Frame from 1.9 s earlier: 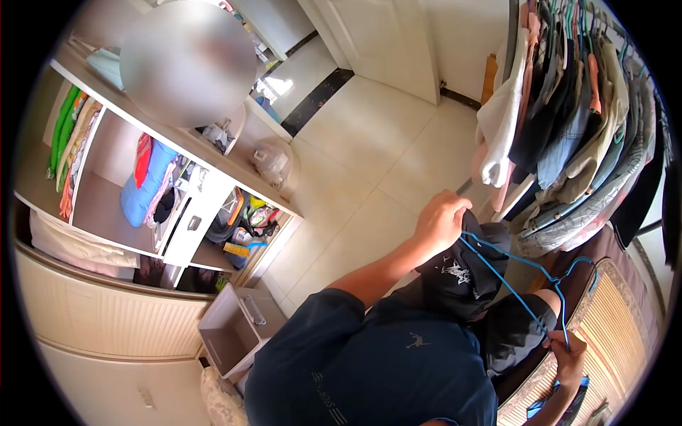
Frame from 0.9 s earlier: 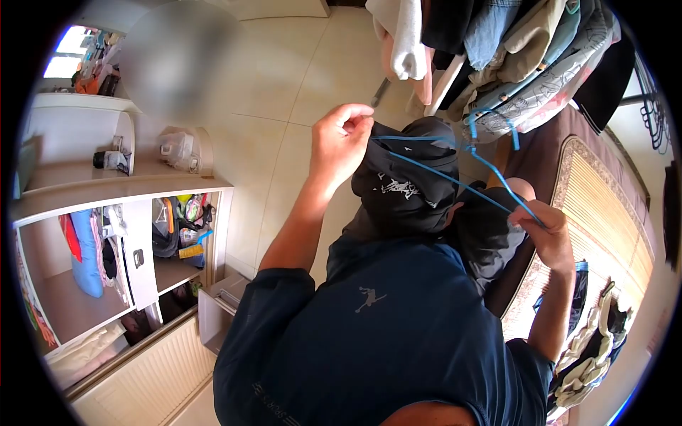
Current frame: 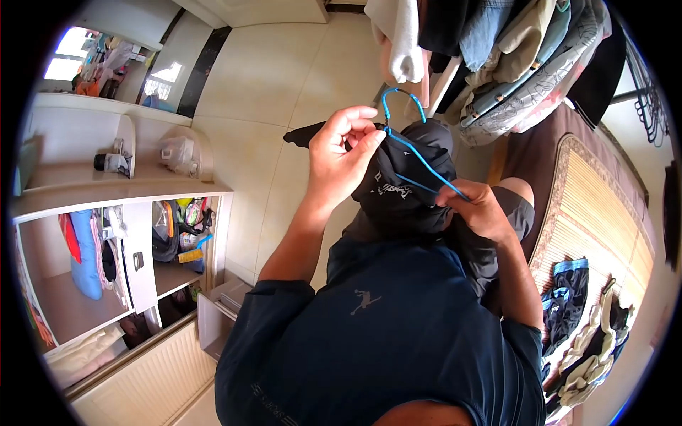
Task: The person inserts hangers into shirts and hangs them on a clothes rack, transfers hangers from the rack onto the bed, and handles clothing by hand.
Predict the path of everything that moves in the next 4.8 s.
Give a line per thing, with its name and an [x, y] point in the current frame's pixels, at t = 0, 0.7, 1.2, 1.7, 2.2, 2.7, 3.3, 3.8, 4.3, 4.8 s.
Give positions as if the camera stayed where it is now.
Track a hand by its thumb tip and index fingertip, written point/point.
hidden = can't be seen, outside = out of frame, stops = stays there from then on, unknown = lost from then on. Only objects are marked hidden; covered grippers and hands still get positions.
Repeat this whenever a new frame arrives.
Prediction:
black printed T-shirt: [396, 183] [384, 194] [374, 187] [388, 181] [396, 176] [398, 181] [414, 174] [496, 137] [538, 169] [477, 116]
blue wire hanger: [403, 154] [393, 159] [381, 152] [375, 140] [374, 129] [378, 136] [373, 138] [449, 92] [469, 130] [397, 75]
left hand: [379, 133]/[373, 113] [373, 136]/[364, 128] [358, 134]/[358, 134] [354, 121]/[358, 122] [354, 116]/[355, 112] [353, 126]/[354, 122] [363, 131]/[365, 125] [448, 89]/[457, 79] [471, 157]/[498, 135] [425, 89]/[430, 76]
right hand: [450, 201]/[442, 202] [439, 202]/[434, 204] [430, 197]/[423, 193] [442, 151]/[438, 140] [429, 156]/[441, 143] [442, 154]/[440, 151] [474, 139]/[472, 134] [555, 115]/[572, 109] [488, 172]/[510, 156] [535, 164]/[566, 148]

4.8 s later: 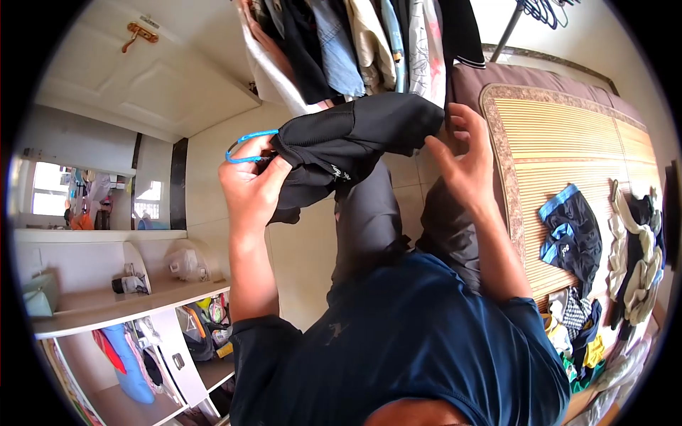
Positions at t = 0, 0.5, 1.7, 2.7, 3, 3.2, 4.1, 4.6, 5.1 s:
black printed T-shirt: [341, 144] [347, 142] [393, 145] [389, 127] [401, 131] [400, 132] [381, 133] [381, 125] [389, 129]
blue wire hanger: [266, 155] [262, 159] [346, 104] [429, 76] [444, 75] [441, 76] [338, 76] [354, 73] [361, 66]
left hand: [290, 152]/[290, 140] [290, 150]/[288, 135] [369, 105]/[365, 96] [287, 128]/[282, 119] [268, 139]/[265, 132] [275, 145]/[270, 133] [333, 78]/[336, 77] [343, 77]/[344, 77] [353, 70]/[355, 70]
right hand: [434, 141]/[454, 107] [464, 96]/[456, 101] [402, 117]/[400, 95] [456, 88]/[454, 79] [478, 84]/[472, 73] [475, 85]/[470, 75] [450, 69]/[447, 49] [440, 69]/[435, 60] [480, 77]/[490, 42]

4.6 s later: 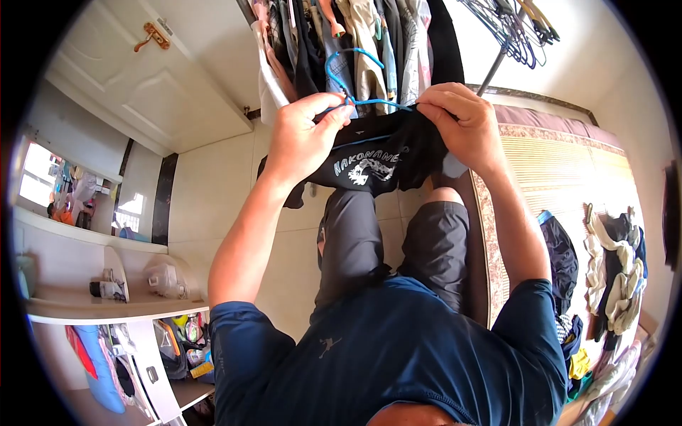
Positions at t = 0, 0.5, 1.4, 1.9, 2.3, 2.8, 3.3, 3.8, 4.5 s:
black printed T-shirt: [375, 154] [381, 157] [495, 148] [489, 66] [463, 39] [453, 57] [450, 33] stops
blue wire hanger: [360, 106] [368, 102] [510, 43] outside outside outside stops
bunch of grey and blue hangers: [499, 27] [499, 27] [499, 27] [499, 27] [499, 27] [499, 27] [499, 27] [499, 27] outside
left hand: [349, 109]/[349, 110] [358, 104]/[359, 104] [523, 23]/[515, 11] outside outside outside [478, 10]/outside outside [491, 1]/[493, 0]
right hand: [429, 107]/[426, 100] [462, 114]/[472, 85] [524, 149]/[514, 137] [518, 179]/[507, 176] [501, 199]/[501, 201] [496, 200]/[497, 201] [494, 200]/[495, 200] [587, 58]/[584, 57] [513, 9]/[522, 10]

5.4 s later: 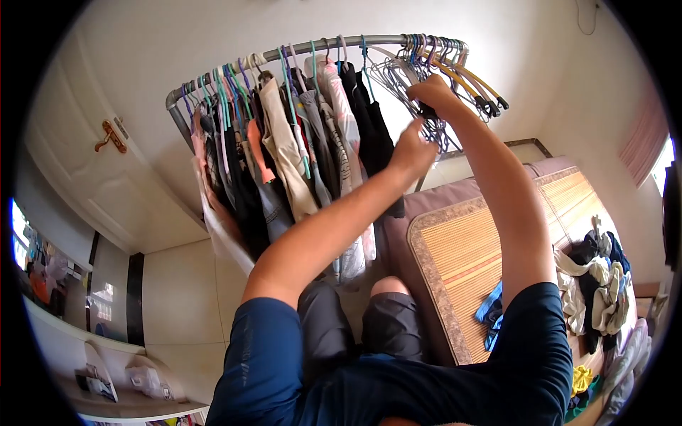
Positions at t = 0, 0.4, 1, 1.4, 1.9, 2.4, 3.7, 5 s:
bunch of grey and blue hangers: [410, 87] [414, 83] [408, 83] [407, 87] [405, 86] [405, 89] [460, 238] [504, 251]
left hand: [434, 145]/[432, 127] [346, 264]/[351, 258] [324, 306]/[326, 304] [320, 306]/[323, 304] [320, 305]/[324, 303] [321, 304]/[324, 303] [323, 304]/[328, 303] [326, 305]/[330, 305]
right hand: [409, 92]/[418, 98] [423, 88]/[429, 86] [402, 78]/[431, 66] [415, 72]/[438, 59] [403, 101]/[417, 96] [387, 92]/[403, 96] [476, 270]/[481, 268] [497, 138]/[505, 128]

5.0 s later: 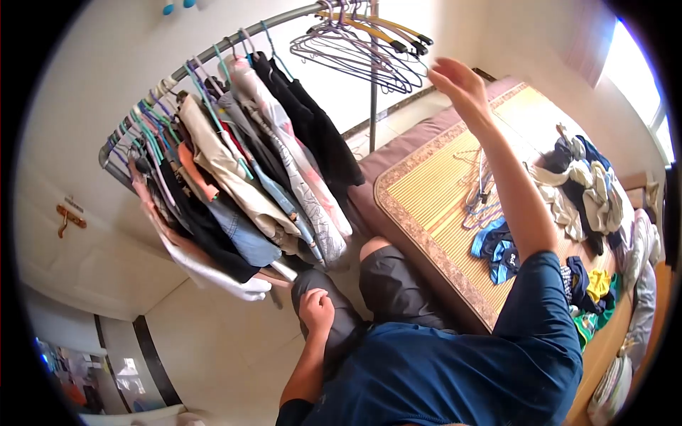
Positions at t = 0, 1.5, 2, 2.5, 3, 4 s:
bunch of purple wire hangers: [357, 59] [325, 48] [382, 139] [505, 191] [461, 203] [461, 203]
bunch of yellow and dark hangers: [368, 30] [368, 30] [368, 30] [368, 30] [368, 30] [341, 36]
yellow hanger with black tips: [394, 26] [394, 26] [394, 26] [394, 26] [394, 26] [358, 20]
right hand: [430, 72]/[437, 61] [328, 39]/[343, 41] [412, 117]/[423, 124] [513, 181]/[514, 188] [526, 189]/[536, 182] [356, 46]/[373, 44]

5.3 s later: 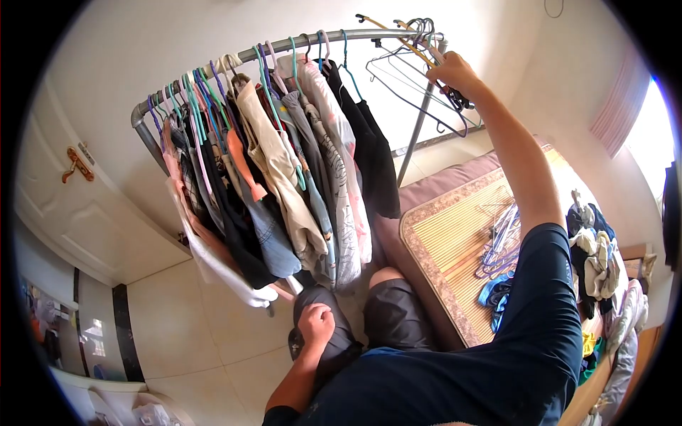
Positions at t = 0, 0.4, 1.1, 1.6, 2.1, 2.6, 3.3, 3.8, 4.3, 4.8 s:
bunch of yellow and dark hangers: [418, 66] [413, 75] [395, 69] [399, 69] [405, 65] [425, 121] [538, 245] [506, 237] hidden hidden
yellow hanger with black tips: [435, 53] [431, 61] [424, 147] hidden hidden hidden hidden hidden hidden hidden
thin pale wire hanger: hidden hidden [446, 86] [446, 86] [446, 86] [446, 86] [446, 86] [446, 86] [429, 78] [437, 73]
right hand: [431, 76]/[438, 78] [425, 86]/[436, 74] [416, 115]/[427, 99] [407, 100]/[415, 102] [418, 81]/[431, 88] [447, 155]/[454, 162] [533, 253]/[546, 245] [454, 102]/[468, 96] [416, 84]/[422, 91] [452, 80]/[443, 84]

